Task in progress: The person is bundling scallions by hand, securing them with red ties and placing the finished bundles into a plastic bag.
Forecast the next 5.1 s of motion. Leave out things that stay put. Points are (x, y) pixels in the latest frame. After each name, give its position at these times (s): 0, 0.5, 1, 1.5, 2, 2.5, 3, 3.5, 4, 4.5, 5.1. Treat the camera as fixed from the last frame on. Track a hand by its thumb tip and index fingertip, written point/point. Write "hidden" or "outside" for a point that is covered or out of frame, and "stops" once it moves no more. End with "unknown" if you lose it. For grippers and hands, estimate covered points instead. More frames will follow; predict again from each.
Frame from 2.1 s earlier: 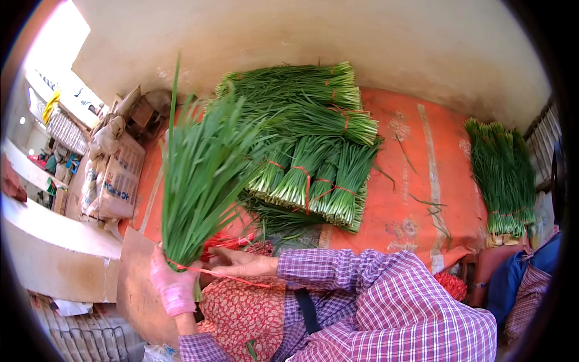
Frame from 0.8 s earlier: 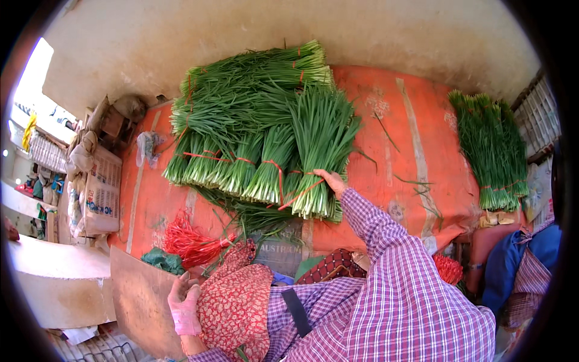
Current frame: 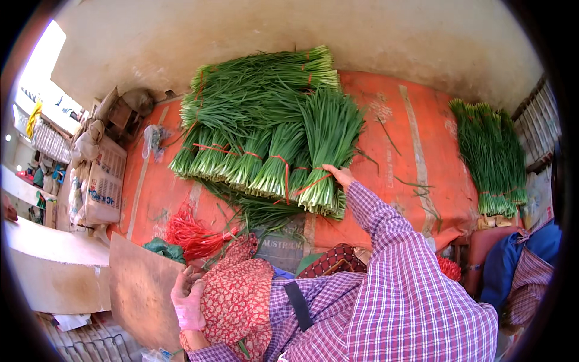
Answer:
scallion bundle tied with red strip: (329, 149) (332, 147) (305, 144) (297, 138) (301, 140) (314, 148) (310, 140) (301, 144) stops
single red plastic tie: hidden hidden hidden hidden hidden hidden hidden hidden hidden (201, 227) (229, 226)
left hand: (200, 283)/(190, 268) (203, 280)/(192, 265) (206, 281)/(194, 266) (209, 284)/(199, 268) (209, 282)/(198, 267) (211, 286)/(198, 271) (206, 288)/(191, 272) (202, 348)/(184, 337) (202, 349)/(189, 342) (201, 346)/(189, 338) (207, 344)/(194, 336)
right hand: (323, 166)/(333, 169) (326, 165)/(336, 168) (295, 163)/(315, 163) (283, 150)/(306, 149) (293, 155)/(308, 157) (303, 155)/(319, 163) (299, 155)/(315, 165) (214, 225)/(220, 224) (197, 215)/(204, 214) (179, 212)/(182, 216) (210, 223)/(213, 221)

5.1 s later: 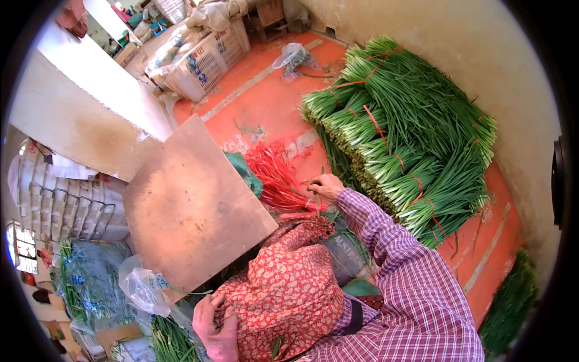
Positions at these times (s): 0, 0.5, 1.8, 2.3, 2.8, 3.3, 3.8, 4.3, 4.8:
single red plastic tie: (317, 197) (243, 193) (202, 236) stops
loose handful of scallions: hidden hidden (173, 341) outside outside outside outside stops
left hand: (228, 313)/(222, 298) (216, 344)/(203, 338) (180, 341)/(162, 336) outside outside outside outside outside outside
right hand: (308, 184)/(309, 184) (226, 193)/(222, 192) (181, 320)/(174, 313) outside/(136, 361) outside outside outside (127, 351)/(125, 345) (131, 358)/(134, 350)

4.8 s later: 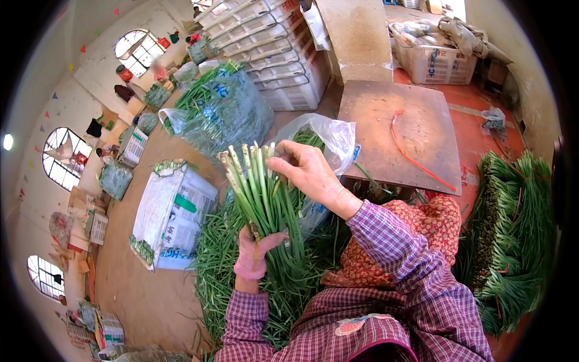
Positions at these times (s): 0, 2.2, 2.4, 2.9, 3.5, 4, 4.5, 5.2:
loose handful of scallions: (265, 206) (278, 212) (280, 212) (284, 207) (267, 215) (266, 218) (243, 243) (259, 232)
left hand: (276, 235)/(277, 223) (287, 237)/(276, 218) (285, 240)/(268, 216) (290, 238)/(275, 214) (271, 245)/(252, 220) (271, 247)/(253, 222) (247, 261)/(237, 245) (261, 251)/(256, 233)
right hand: (270, 163)/(279, 163) (279, 185)/(291, 181) (284, 201)/(291, 189) (288, 182)/(290, 174) (285, 197)/(289, 184) (281, 198)/(285, 191) (356, 152)/(360, 150) (296, 286)/(297, 279)

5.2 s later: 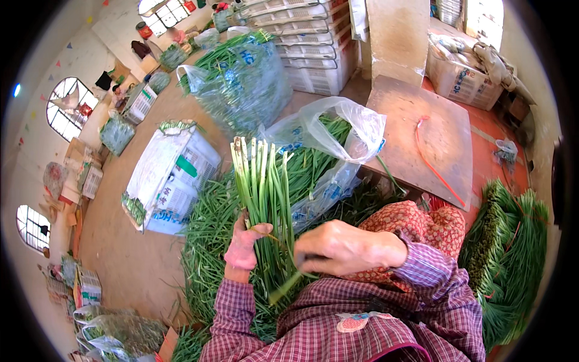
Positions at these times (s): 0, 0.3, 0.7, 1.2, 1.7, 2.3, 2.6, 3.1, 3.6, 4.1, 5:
loose handful of scallions: (267, 206) (273, 208) (278, 204) (289, 210) (317, 218) (318, 218) (315, 219) (316, 214) (307, 215) (267, 203) (266, 208)
left hand: (267, 227)/(262, 207) (279, 225)/(273, 204) (289, 231)/(284, 215) (291, 235)/(288, 216) (324, 245)/(327, 240) (319, 251)/(316, 241) (318, 251)/(318, 239) (323, 246)/(320, 236) (308, 246)/(305, 229) (252, 220)/(260, 186) (262, 214)/(270, 186)
right hand: (305, 271)/(306, 263) (278, 209)/(288, 197) (275, 270)/(281, 260) (306, 177)/(323, 147) (311, 160)/(314, 154) (307, 173)/(314, 160) (340, 132)/(335, 135) (305, 170)/(319, 139) (314, 179)/(307, 160) (339, 164)/(342, 159) (313, 186)/(314, 179)

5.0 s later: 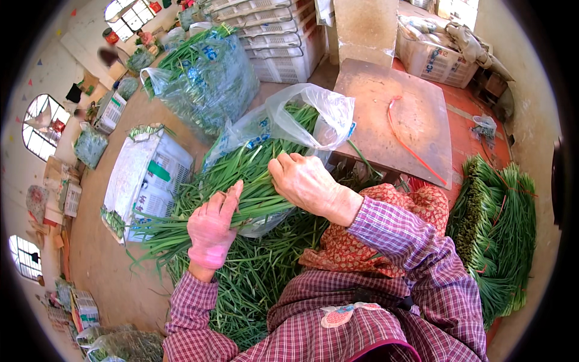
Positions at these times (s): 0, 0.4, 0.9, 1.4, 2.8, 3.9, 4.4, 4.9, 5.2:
loose handful of scallions: (237, 206) (205, 203) (230, 199) (239, 202) (268, 181) (268, 192) (266, 183) (274, 190) (275, 182)
left hand: (235, 213)/(239, 183) (196, 225)/(187, 194) (236, 231)/(234, 209) (246, 236)/(245, 214) (183, 174)/(202, 157) (228, 193)/(227, 175) (234, 191)/(236, 178) (218, 199)/(215, 185) (217, 194)/(205, 170)
right hand: (283, 179)/(283, 172) (358, 130)/(358, 127) (284, 157)/(285, 149) (290, 123)/(299, 121) (248, 197)/(257, 181) (247, 202)/(257, 193) (242, 193)/(249, 178) (257, 200)/(257, 190) (257, 191)/(259, 183)

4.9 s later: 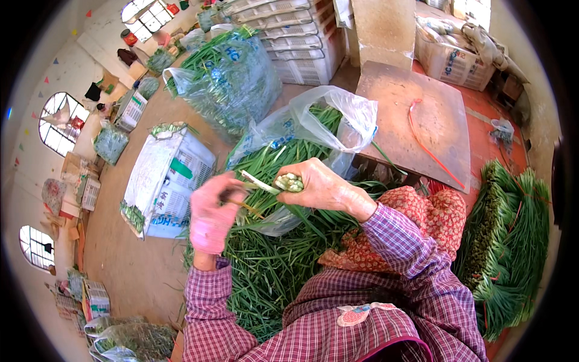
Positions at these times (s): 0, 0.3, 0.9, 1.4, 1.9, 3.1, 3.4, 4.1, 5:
loose handful of scallions: (299, 188) (300, 180) (316, 163) (334, 156) (309, 163) (297, 177) (296, 175) (315, 194) (413, 93)
left hand: (243, 196)/(241, 182) (242, 191)/(232, 167) (238, 207)/(243, 195) (267, 237)/(269, 223) (279, 169)/(260, 112) (298, 207)/(311, 190) (299, 207)/(321, 171) (316, 205)/(334, 190) (325, 212)/(323, 198)
right hand: (283, 198)/(283, 188) (282, 189)/(285, 181) (292, 164)/(294, 147) (306, 102)/(307, 106) (269, 123)/(269, 122) (285, 160)/(295, 107) (290, 119)/(303, 120) (311, 113)/(315, 121) (462, 55)/(439, 49)

